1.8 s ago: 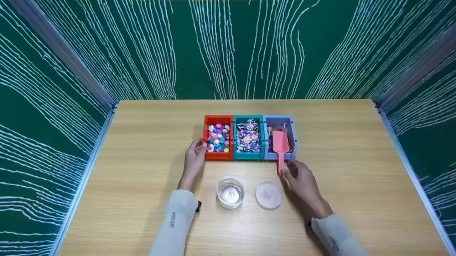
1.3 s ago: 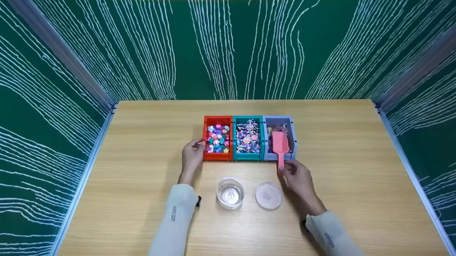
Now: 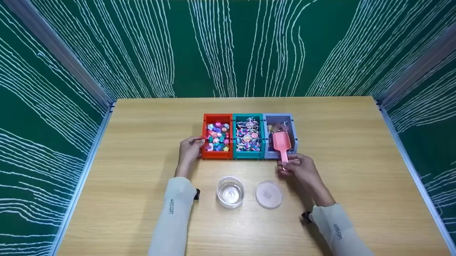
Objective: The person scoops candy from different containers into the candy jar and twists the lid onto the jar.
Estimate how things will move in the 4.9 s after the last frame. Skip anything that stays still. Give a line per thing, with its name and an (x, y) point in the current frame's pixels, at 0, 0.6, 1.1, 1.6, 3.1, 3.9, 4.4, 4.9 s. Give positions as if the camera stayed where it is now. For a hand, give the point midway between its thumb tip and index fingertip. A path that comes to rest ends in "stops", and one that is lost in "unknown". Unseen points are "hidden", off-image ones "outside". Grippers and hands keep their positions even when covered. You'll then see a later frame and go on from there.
right hand: (293, 158) (297, 155) (296, 149) (289, 149) (289, 145) stops

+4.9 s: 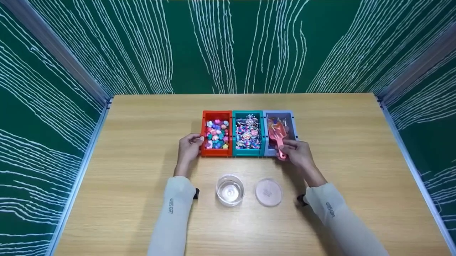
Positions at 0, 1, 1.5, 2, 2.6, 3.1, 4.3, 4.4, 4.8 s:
pink plastic scoop: (279, 139) (282, 139) (283, 141) (284, 146) (281, 154) (277, 161) (273, 168) (273, 167) (269, 171)
clear plastic candy jar: (229, 191) (229, 191) (229, 191) (229, 191) (229, 191) (229, 190) (238, 186) stops
left hand: (212, 136) (212, 136) (212, 135) (210, 136) (228, 161) (238, 185) (248, 183) stops
right hand: (292, 142) (296, 147) (298, 149) (298, 155) (297, 163) (295, 170) (291, 177) (290, 178) (287, 182)

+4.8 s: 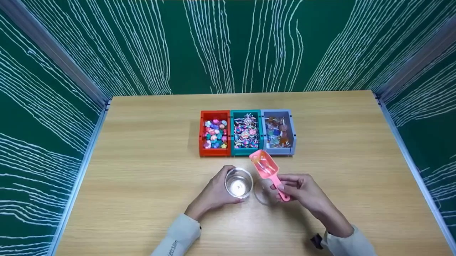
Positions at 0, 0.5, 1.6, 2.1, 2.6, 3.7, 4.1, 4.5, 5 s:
pink plastic scoop: (267, 170) (264, 176) (254, 185) (254, 186) (254, 185) (275, 172) (284, 164) (286, 159) (285, 154)
left hand: (249, 182) (250, 182) (250, 181) (250, 182) (250, 182) (245, 179) (225, 159) (212, 145) (210, 137)
right hand: (285, 181) (282, 186) (276, 192) (275, 191) (272, 189) (296, 176) (304, 170) (305, 164) (302, 159)

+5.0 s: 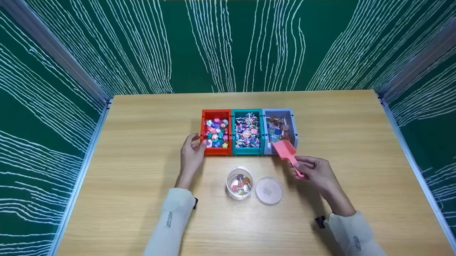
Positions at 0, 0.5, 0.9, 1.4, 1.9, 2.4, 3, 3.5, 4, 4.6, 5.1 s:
pink plastic scoop: (286, 154) (285, 152) (284, 150) (284, 149) (281, 146) (277, 141) (276, 140) stops
right hand: (304, 159) (302, 155) (300, 155) (299, 153) (297, 146) (291, 142) stops

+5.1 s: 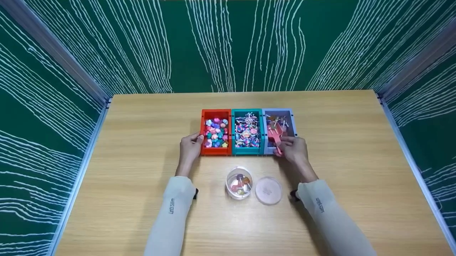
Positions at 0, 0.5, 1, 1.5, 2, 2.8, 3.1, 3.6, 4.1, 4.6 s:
pink plastic scoop: (275, 137) (275, 136) (276, 136) (277, 136) (278, 135) (282, 141) (283, 145) (283, 153) (276, 163) (265, 178)
left hand: (211, 133) (210, 132) (211, 132) (211, 132) (211, 132) (211, 132) (211, 133) (211, 137) (242, 168) (250, 179)
right hand: (289, 140) (288, 139) (289, 140) (291, 140) (292, 143) (298, 150) (301, 152) (301, 160) (296, 171) (285, 185)

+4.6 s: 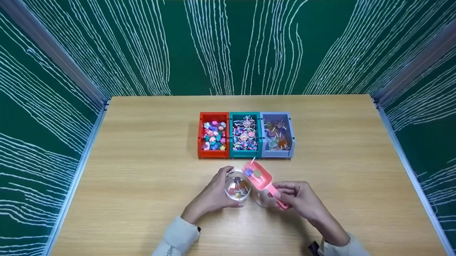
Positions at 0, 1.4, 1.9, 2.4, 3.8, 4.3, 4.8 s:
pink plastic scoop: (263, 181) (254, 189) (255, 189) (262, 185) (283, 155) (283, 150) (280, 147)
left hand: (247, 182) (249, 183) (249, 183) (249, 184) (209, 137) stops
right hand: (282, 188) (275, 194) (275, 192) (282, 188) (300, 158) (294, 158) (290, 149)

